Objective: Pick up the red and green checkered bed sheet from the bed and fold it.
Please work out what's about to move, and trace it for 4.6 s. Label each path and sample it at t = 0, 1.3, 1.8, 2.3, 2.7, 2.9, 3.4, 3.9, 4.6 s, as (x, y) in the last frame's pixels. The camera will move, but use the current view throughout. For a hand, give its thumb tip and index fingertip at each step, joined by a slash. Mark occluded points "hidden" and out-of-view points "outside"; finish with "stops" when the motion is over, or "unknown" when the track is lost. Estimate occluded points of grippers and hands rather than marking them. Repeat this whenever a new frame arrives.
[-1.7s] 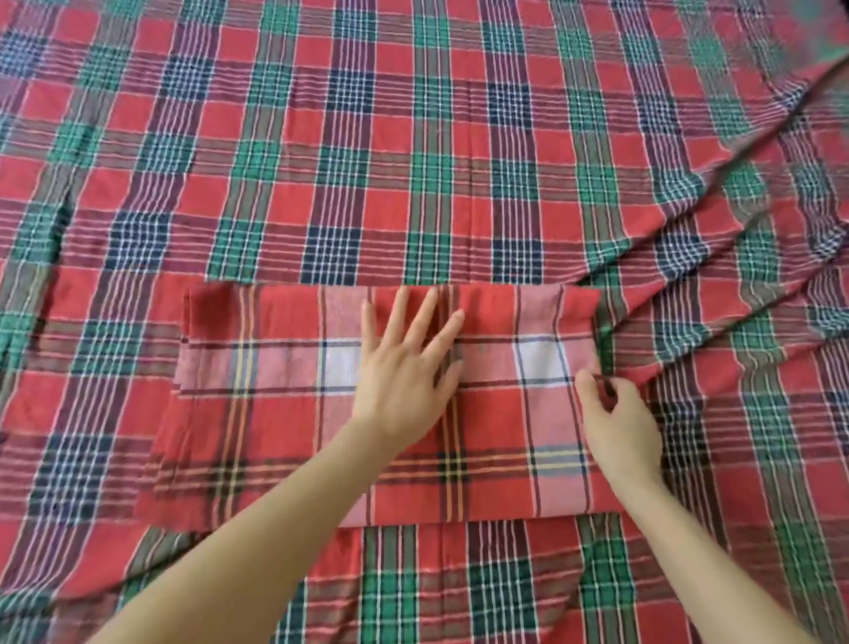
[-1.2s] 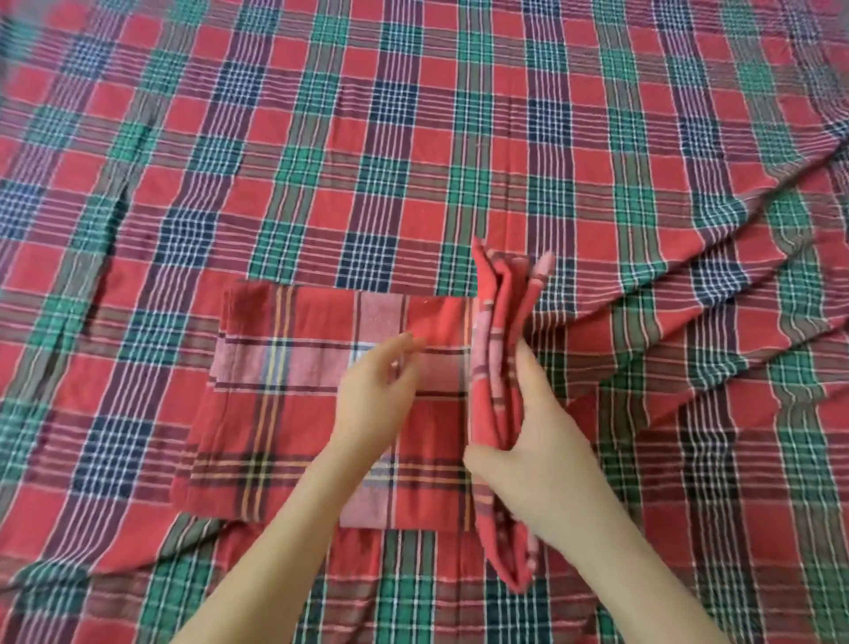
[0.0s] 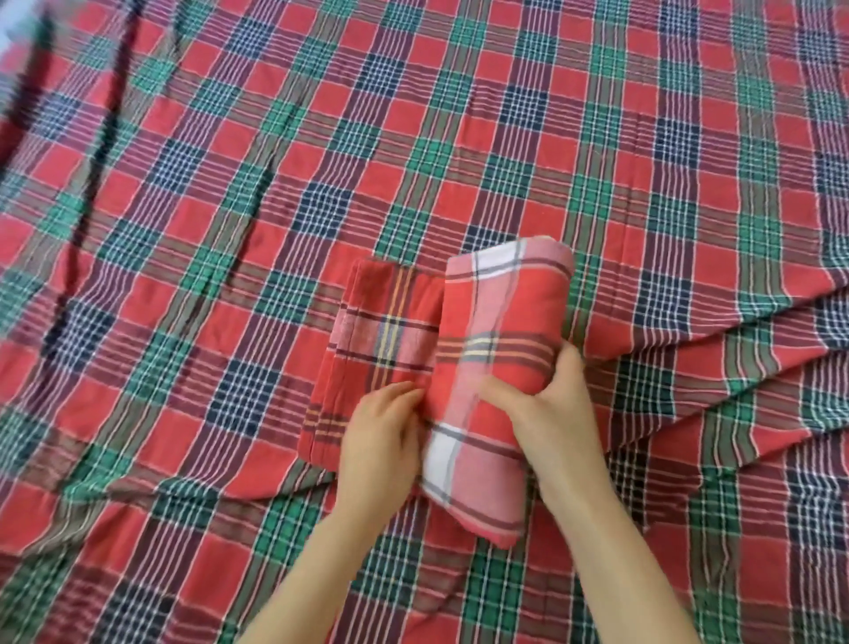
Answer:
red and pink plaid cloth: (444, 385) (365, 552) (332, 579) outside outside outside outside stops
red and green checkered bed sheet: (531, 173) (531, 173) (531, 173) (531, 173) (531, 173) (531, 173) (531, 173) (531, 173) (305, 166)
left hand: (407, 415)/(422, 399) (209, 564)/(257, 590) (119, 631)/(198, 623) unknown
right hand: (473, 375)/(517, 334) outside/(380, 622) (413, 571)/(451, 571) unknown

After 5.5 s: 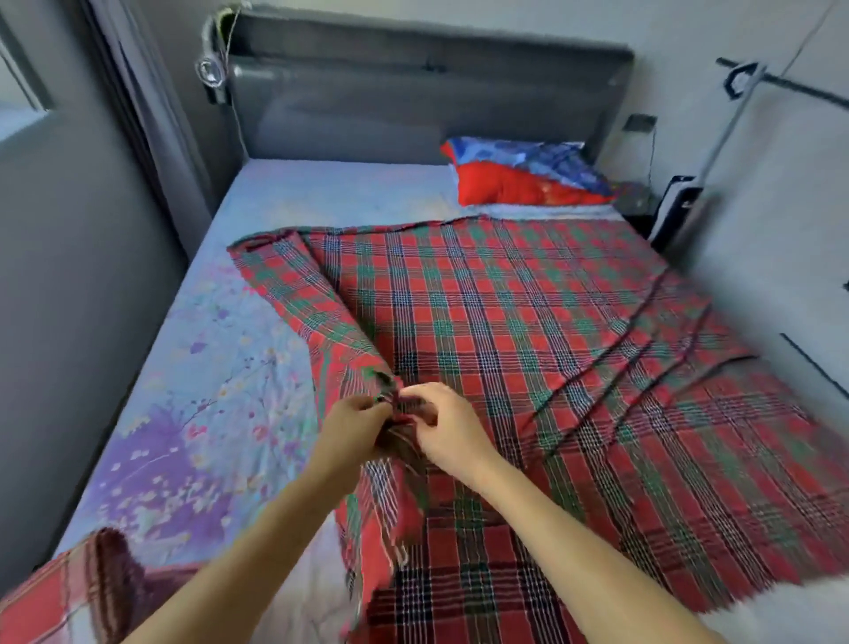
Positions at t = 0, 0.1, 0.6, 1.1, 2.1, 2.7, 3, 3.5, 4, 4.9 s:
red and green checkered bed sheet: (544, 385) (589, 395) (681, 400) (668, 379) outside outside (834, 409) (818, 403) (825, 378) (778, 393)
left hand: (385, 413)/(391, 420) (422, 411)/(430, 416) (521, 412)/(526, 417) (520, 369)/(536, 375) outside outside outside outside (841, 396)/outside (799, 402)/(809, 407)
right hand: (415, 414)/(399, 390) (450, 460)/(425, 412) (596, 453)/(570, 427) (768, 490)/(758, 481) outside outside outside outside outside outside/(833, 500)

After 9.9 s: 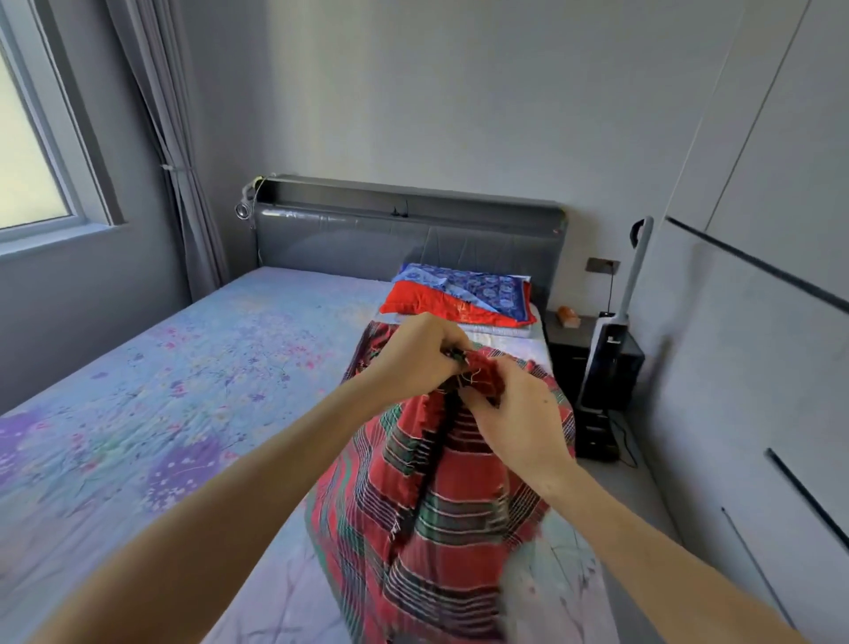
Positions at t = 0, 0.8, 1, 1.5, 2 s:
red and green checkered bed sheet: (438, 465) (408, 449) (412, 443) (299, 439) outside
left hand: (461, 359)/(472, 356) (317, 507)/(334, 489) (272, 472)/(289, 448) unknown
right hand: (462, 382)/(470, 375) (504, 354)/(479, 345) (524, 361)/(504, 357) (485, 448)/(493, 442) (535, 247)/(528, 251)

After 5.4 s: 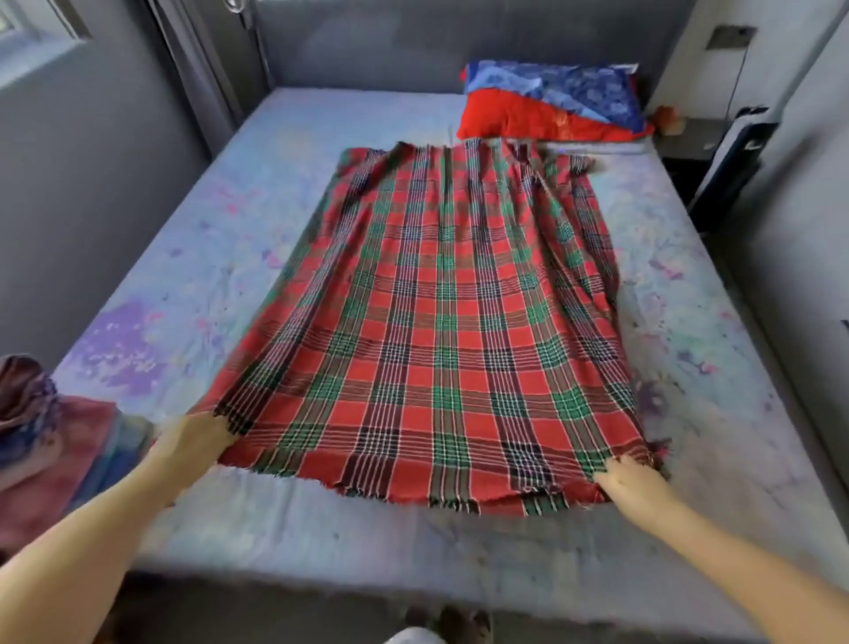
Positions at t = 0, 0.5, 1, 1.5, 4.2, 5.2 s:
red and green checkered bed sheet: (444, 325) (439, 345) (435, 364) (503, 387) (528, 441) (494, 292)

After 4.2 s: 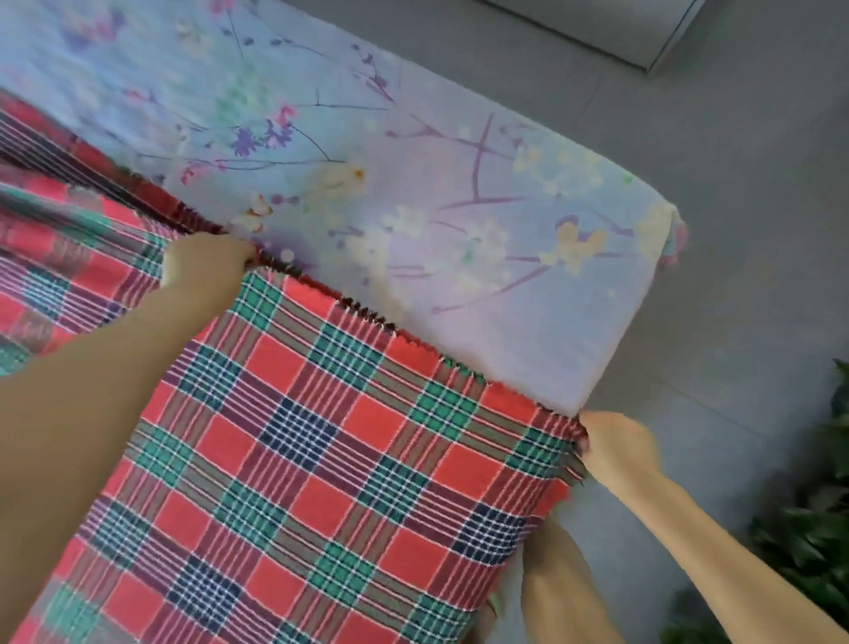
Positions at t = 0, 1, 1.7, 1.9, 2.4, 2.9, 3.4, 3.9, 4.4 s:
red and green checkered bed sheet: (279, 451) (76, 311) outside outside outside outside outside (21, 333) (12, 329)
left hand: (247, 258)/(249, 264) outside outside/(4, 129) outside outside/(12, 117) outside (2, 202)/(19, 237) (39, 245)/outside outside/(3, 276)
right hand: (586, 432)/(581, 440) (177, 139)/(111, 99) (177, 152)/(108, 100) (176, 151)/(109, 101) (175, 147)/(110, 101) (182, 149)/(116, 102) (89, 118)/(91, 128) outside outside

